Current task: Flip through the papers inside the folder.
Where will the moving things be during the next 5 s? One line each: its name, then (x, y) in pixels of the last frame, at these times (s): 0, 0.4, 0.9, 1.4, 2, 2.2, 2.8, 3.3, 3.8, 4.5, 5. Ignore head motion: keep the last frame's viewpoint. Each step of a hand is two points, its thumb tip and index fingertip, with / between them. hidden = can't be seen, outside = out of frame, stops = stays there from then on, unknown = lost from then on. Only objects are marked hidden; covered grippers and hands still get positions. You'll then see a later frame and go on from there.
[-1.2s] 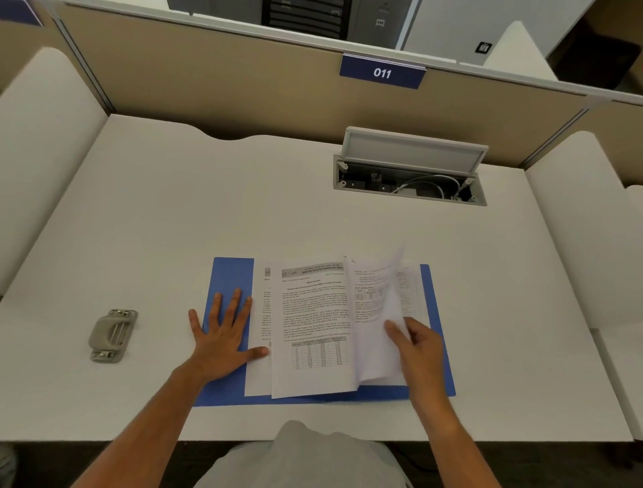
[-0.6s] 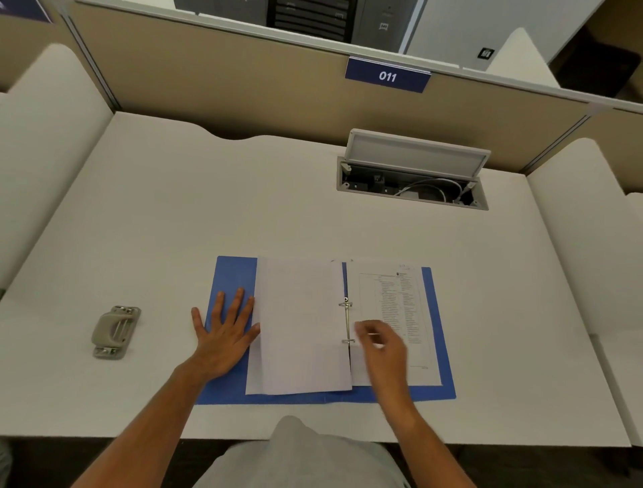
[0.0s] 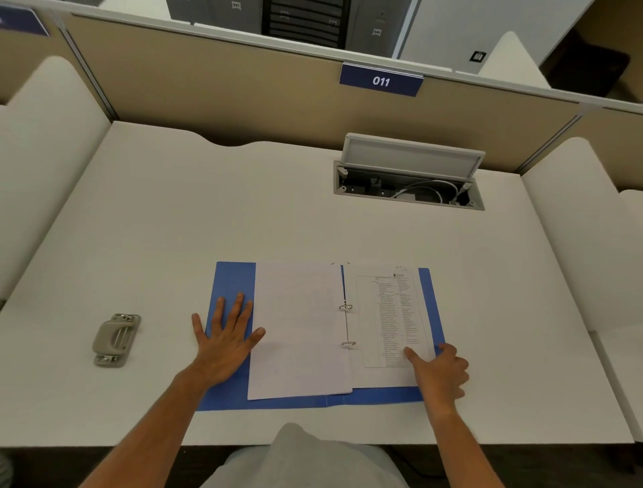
stack of printed white papers: (337, 328) (336, 328) (307, 323) (297, 327) (302, 326) (309, 325) (325, 323) (346, 324) (439, 325) (438, 322) (449, 324)
left hand: (260, 331)/(246, 301) (263, 334)/(247, 300) (262, 334)/(249, 300) (255, 331)/(248, 300) (277, 329)/(251, 323) (277, 322)/(250, 321) (301, 333)/(261, 324) (304, 313)/(300, 325) (368, 323)/(373, 322) (354, 342)/(348, 335) (238, 371)/(183, 382)
right hand: (403, 351)/(438, 349) (387, 342)/(414, 347) (314, 341)/(323, 334) (294, 343)/(292, 346) (343, 364)/(353, 342) (345, 366)/(357, 341) (341, 396)/(350, 342) (352, 407)/(349, 346) (429, 334)/(406, 331) (441, 354)/(446, 344) (392, 366)/(390, 336)

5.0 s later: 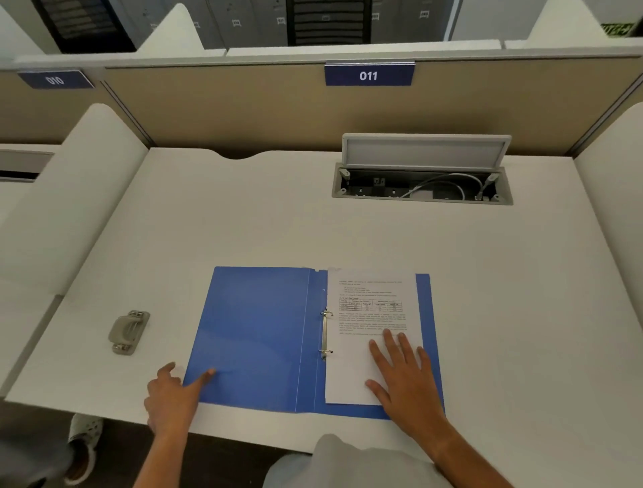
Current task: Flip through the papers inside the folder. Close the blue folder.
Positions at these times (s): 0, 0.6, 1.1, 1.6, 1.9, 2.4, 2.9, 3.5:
blue ring folder: (316, 340) (323, 340) (331, 341) (337, 336) (375, 335) (384, 344) (341, 333) (286, 258)
left hand: (216, 368)/(174, 372) (231, 357)/(193, 367) (201, 353)/(207, 357) (222, 337)/(246, 339) (339, 359)/(337, 332) (352, 372)/(327, 334) (305, 363)/(282, 331) (243, 273)/(232, 258)
right hand: (365, 379)/(374, 347) (394, 369)/(403, 337) (449, 335)/(461, 329) (473, 336)/(465, 335) (474, 325)/(460, 333) (425, 353)/(447, 332) (349, 407)/(356, 337) (286, 311)/(295, 257)

